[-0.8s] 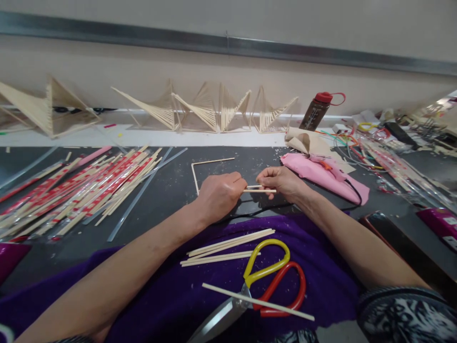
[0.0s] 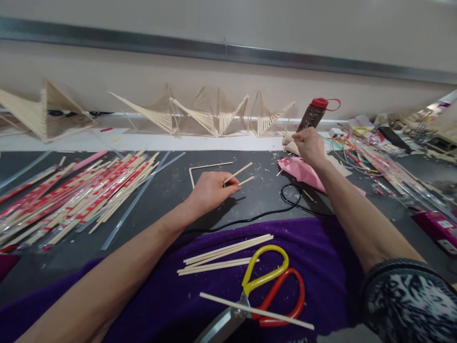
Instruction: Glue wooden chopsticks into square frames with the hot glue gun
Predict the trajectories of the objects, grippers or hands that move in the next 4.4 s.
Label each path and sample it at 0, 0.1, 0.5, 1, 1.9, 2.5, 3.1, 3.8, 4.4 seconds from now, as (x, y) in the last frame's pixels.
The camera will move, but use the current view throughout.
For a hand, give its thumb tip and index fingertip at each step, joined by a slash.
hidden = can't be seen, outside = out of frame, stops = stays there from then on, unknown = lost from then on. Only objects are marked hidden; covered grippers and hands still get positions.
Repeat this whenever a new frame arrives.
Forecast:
wooden chopstick: (238, 172) (238, 173) (237, 175) (218, 166) (192, 161) (194, 162) stops
wooden chopstick: (240, 184) (240, 184) (243, 189) (241, 193) (229, 215) stops
L-shaped glued chopstick frame: (202, 167) (202, 167) (202, 167) (202, 167) (205, 170) (206, 170) (209, 174) (213, 176) (213, 176)
left hand: (237, 188)/(238, 189) (238, 188)/(239, 189) (242, 192)/(241, 193) (219, 187)/(222, 186) (194, 173)/(195, 172) (195, 173)/(197, 172) (199, 175)/(200, 175) (199, 170)/(198, 171) (200, 172)/(201, 173)
right hand: (297, 139)/(292, 139) (295, 139)/(291, 141) (252, 185)/(246, 186) (260, 192)/(258, 194) (251, 202)/(248, 201) (237, 168)/(234, 168) (237, 170)/(235, 170) (233, 161)/(232, 161) (244, 155)/(242, 154)

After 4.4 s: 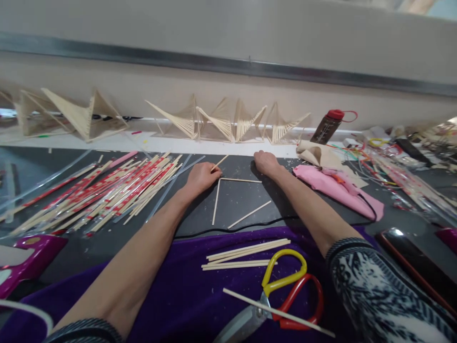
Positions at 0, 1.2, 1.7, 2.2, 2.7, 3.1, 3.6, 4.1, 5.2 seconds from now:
wooden chopstick: (218, 164) (226, 163) (225, 161) (228, 163) (230, 164) (230, 165) (228, 163) (227, 161) (230, 165)
right hand: (261, 160)/(258, 159) (273, 167)/(268, 166) (294, 184)/(285, 184) (327, 187)/(322, 186) (321, 205)/(314, 201) (319, 202)/(316, 204) (314, 139)/(311, 141) (306, 133)/(302, 135) (319, 200)/(314, 196)

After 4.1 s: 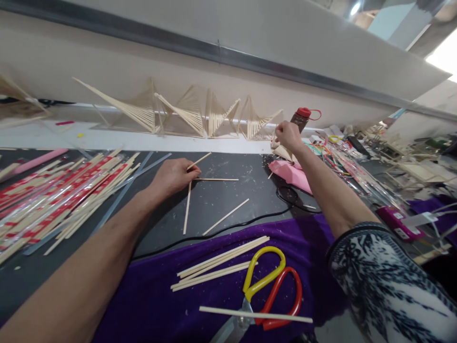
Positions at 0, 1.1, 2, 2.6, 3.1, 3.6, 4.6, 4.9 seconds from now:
left hand: (198, 172)/(198, 175) (201, 176)/(199, 178) (200, 175)/(199, 176) (202, 176)/(201, 178) (202, 175)/(202, 177) (203, 176)/(204, 177) (195, 182)/(195, 180) (195, 181)/(195, 180)
right hand: (279, 130)/(275, 132) (293, 195)/(288, 191) (294, 153)/(288, 148) (308, 183)/(306, 185) (290, 151)/(281, 148) (256, 177)/(248, 178) (241, 175)/(239, 176) (233, 180)/(229, 179)

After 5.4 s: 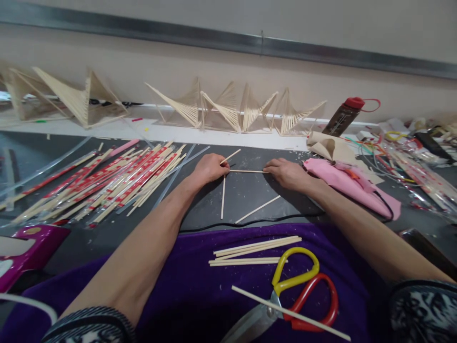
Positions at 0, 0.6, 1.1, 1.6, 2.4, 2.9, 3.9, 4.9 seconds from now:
wooden chopstick: (229, 157) (230, 157) (229, 157) (229, 151) (232, 153) (237, 154) (258, 176) (255, 170)
wooden chopstick: (258, 209) (258, 209) (258, 209) (263, 185) (277, 180) (277, 183) (268, 177) (260, 173)
left hand: (229, 170)/(228, 171) (227, 170)/(227, 170) (227, 170)/(227, 169) (231, 165)/(231, 164) (240, 156)/(241, 159) (244, 160)/(244, 162) (265, 171)/(266, 173) (261, 165)/(263, 169)
right hand: (275, 173)/(265, 171) (289, 174)/(286, 175) (289, 176)/(284, 174) (285, 192)/(284, 194) (288, 195)/(284, 191) (285, 195)/(281, 193) (272, 195)/(273, 194) (267, 196)/(262, 202)

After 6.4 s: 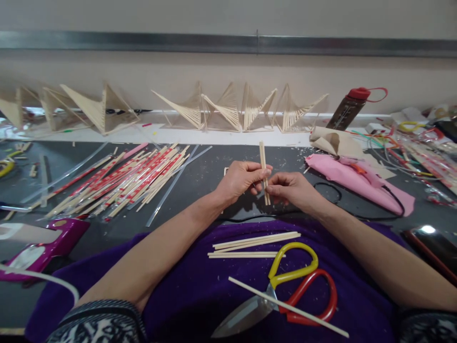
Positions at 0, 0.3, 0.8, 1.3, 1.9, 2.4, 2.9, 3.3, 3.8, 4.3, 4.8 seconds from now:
wooden chopstick: (264, 173) (257, 192) (259, 199) (255, 198) stops
wooden chopstick: (266, 173) (282, 168) (286, 176) (286, 178) (281, 182) (279, 184) (278, 184) stops
L-shaped glued chopstick frame: (226, 170) (226, 170) (226, 170) (262, 165) (254, 165) (253, 165) (256, 166) (256, 165) (247, 166) (247, 166) (226, 169)
left hand: (272, 172)/(272, 170) (270, 189)/(269, 173) (265, 189)/(264, 189) (257, 170)/(257, 168) (247, 166)/(249, 166) (246, 166)/(247, 166) (252, 165)/(251, 167) (252, 164)/(251, 167) (250, 157)/(249, 158) (237, 149)/(239, 151) (259, 163)/(261, 164)
right hand: (266, 189)/(267, 193) (282, 178)/(283, 175) (288, 186)/(283, 178) (290, 187)/(285, 181) (285, 190)/(281, 183) (282, 191)/(279, 186) (277, 180)/(277, 180) (277, 182)/(274, 182) stops

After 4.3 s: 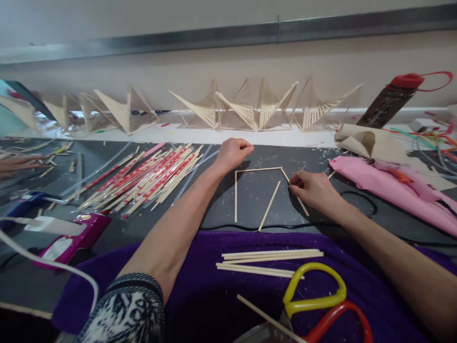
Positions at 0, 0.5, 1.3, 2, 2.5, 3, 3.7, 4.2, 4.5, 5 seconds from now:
wooden chopstick: (294, 191) (293, 190) (294, 190) (297, 188) (295, 181) (299, 175) (316, 170) (368, 134) (353, 140) (315, 167)
L-shaped glued chopstick frame: (248, 171) (239, 170) (241, 168) (238, 169) (240, 197) stops
left hand: (251, 149)/(253, 152) (275, 164)/(277, 165) (277, 165)/(281, 166) (274, 164)/(278, 161) (281, 158)/(279, 157) (282, 164)/(278, 163) (288, 158)/(285, 163) (339, 144)/(347, 141) (321, 139)/(318, 146) (318, 156)/(312, 156)
right hand: (293, 185)/(291, 185) (293, 185)/(290, 185) (294, 185)/(291, 185) (299, 184)/(297, 186) (296, 181)/(293, 184) (302, 178)/(301, 179) (315, 160)/(316, 168) (366, 134)/(368, 145) (352, 140)/(356, 149) (315, 164)/(317, 171)

